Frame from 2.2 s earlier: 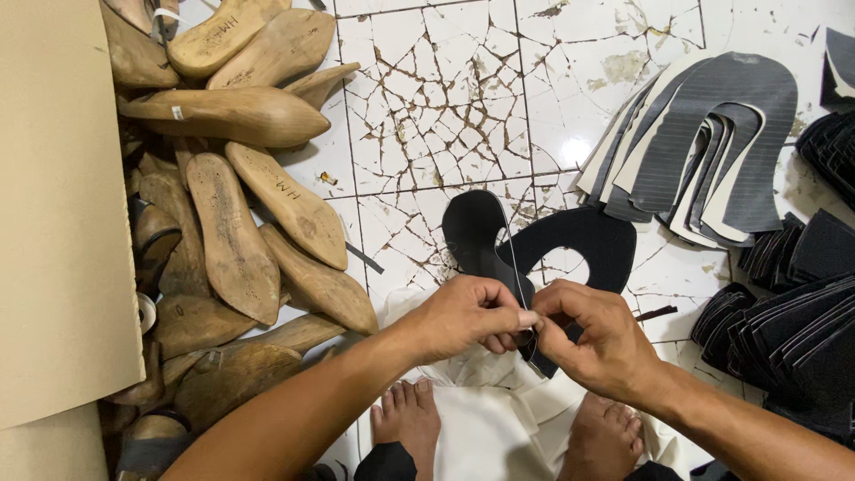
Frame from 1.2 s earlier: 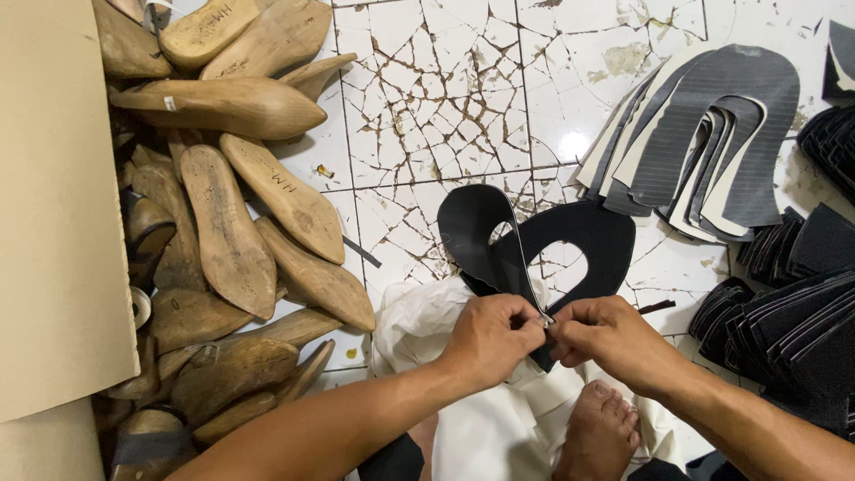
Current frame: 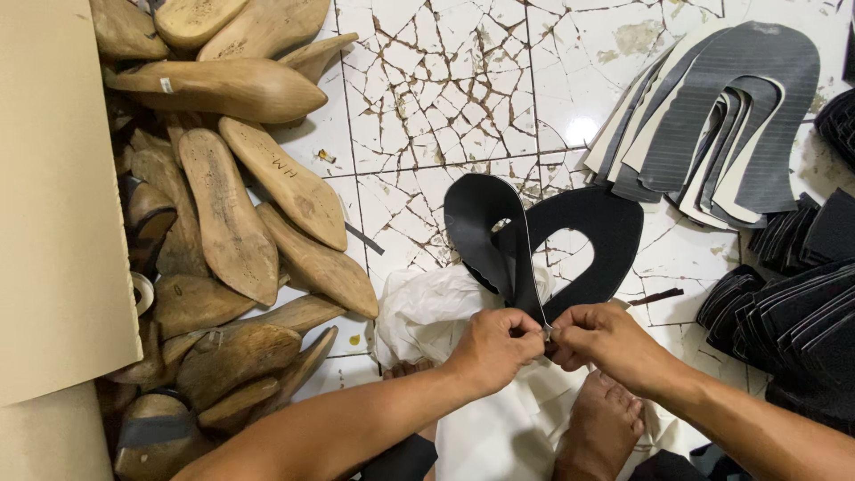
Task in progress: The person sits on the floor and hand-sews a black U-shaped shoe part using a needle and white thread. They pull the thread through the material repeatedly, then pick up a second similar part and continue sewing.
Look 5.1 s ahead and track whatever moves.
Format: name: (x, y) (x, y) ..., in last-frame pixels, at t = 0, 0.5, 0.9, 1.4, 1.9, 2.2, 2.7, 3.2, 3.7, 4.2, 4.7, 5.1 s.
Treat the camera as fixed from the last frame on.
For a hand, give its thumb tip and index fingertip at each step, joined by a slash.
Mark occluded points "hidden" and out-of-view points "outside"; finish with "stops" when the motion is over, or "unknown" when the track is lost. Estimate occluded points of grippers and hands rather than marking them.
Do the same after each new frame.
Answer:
black U-shaped shoe part with grey and cream layers: (497, 243) (498, 241) (499, 238) (493, 240) (483, 235) (512, 200) (517, 228) (513, 240) (538, 257) (538, 241) (523, 263) (530, 273)
left hand: (542, 344)/(541, 349) (537, 346)/(531, 347) (534, 343)/(531, 347) (531, 353)/(521, 356) (516, 348)/(510, 350) (512, 333)/(509, 332) (541, 332)/(516, 346) (487, 323)/(475, 309) (518, 303)/(519, 238) (534, 315)/(510, 303) (461, 300)/(455, 235) (519, 286)/(526, 213)
right hand: (556, 331)/(553, 346) (554, 343)/(551, 348) (549, 338)/(547, 348) (555, 343)/(553, 350) (541, 353)/(545, 358) (596, 319)/(607, 325) (566, 333)/(580, 343) (649, 293)/(660, 298) (603, 372)/(614, 359) (554, 327)/(574, 313) (643, 272)/(646, 275) (586, 351)/(590, 340)

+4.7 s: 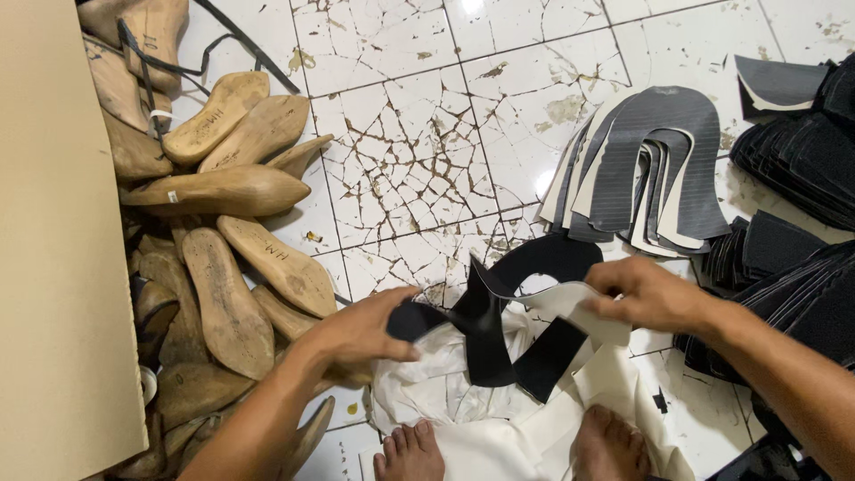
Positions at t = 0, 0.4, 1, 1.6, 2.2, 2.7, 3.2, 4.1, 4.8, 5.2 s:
black U-shaped shoe part with grey and cream layers: (484, 310) (489, 318) (499, 311) (500, 330) (523, 188) (524, 133) (463, 235) (443, 226) (445, 360) (517, 378)
left hand: (433, 349)/(425, 293) (482, 330)/(479, 267) (502, 343)/(482, 330) (486, 318)/(464, 322) (347, 221)/(357, 235) (228, 168)/(227, 191) (300, 262)/(295, 269) (278, 254)/(270, 276) (436, 384)/(420, 385) (504, 382)/(499, 380)
right hand: (584, 304)/(591, 307) (544, 380)/(547, 370) (511, 337)/(533, 334) (512, 345)/(514, 307) (694, 157)/(691, 167) (766, 92)/(775, 103) (631, 199)/(645, 146) (551, 220)/(547, 238) (611, 137)/(598, 119) (743, 128)/(761, 17)

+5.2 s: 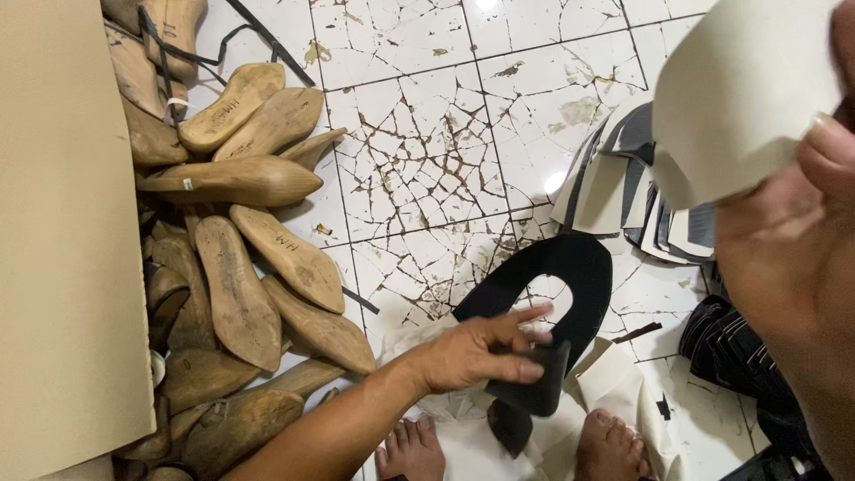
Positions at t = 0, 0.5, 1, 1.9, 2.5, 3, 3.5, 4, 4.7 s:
black U-shaped shoe part with grey and cream layers: (532, 374) (528, 288) (473, 258) (504, 279) (528, 251) (542, 246) (556, 226) (552, 237) (531, 234)
grey striped U-shaped shoe part: (684, 114) (684, 114) (666, 144) (675, 116) (657, 113) (662, 100) (663, 99) (650, 106) (681, 93)
left hand: (514, 379)/(509, 377) (519, 329)/(517, 326) (446, 265)/(454, 268) (522, 256)/(517, 254) (518, 245)/(506, 240) (562, 206)/(559, 200) (599, 185)/(593, 184) (534, 260)/(534, 245) (519, 293)/(516, 279)
right hand: (780, 129)/(805, 18) (602, 161)/(581, 141) (575, 191)/(567, 173) (590, 179)/(596, 171) (592, 182)/(594, 178) (578, 170)/(584, 166) (595, 166)/(587, 162) (665, 120)/(667, 117) (707, 98)/(739, 69)

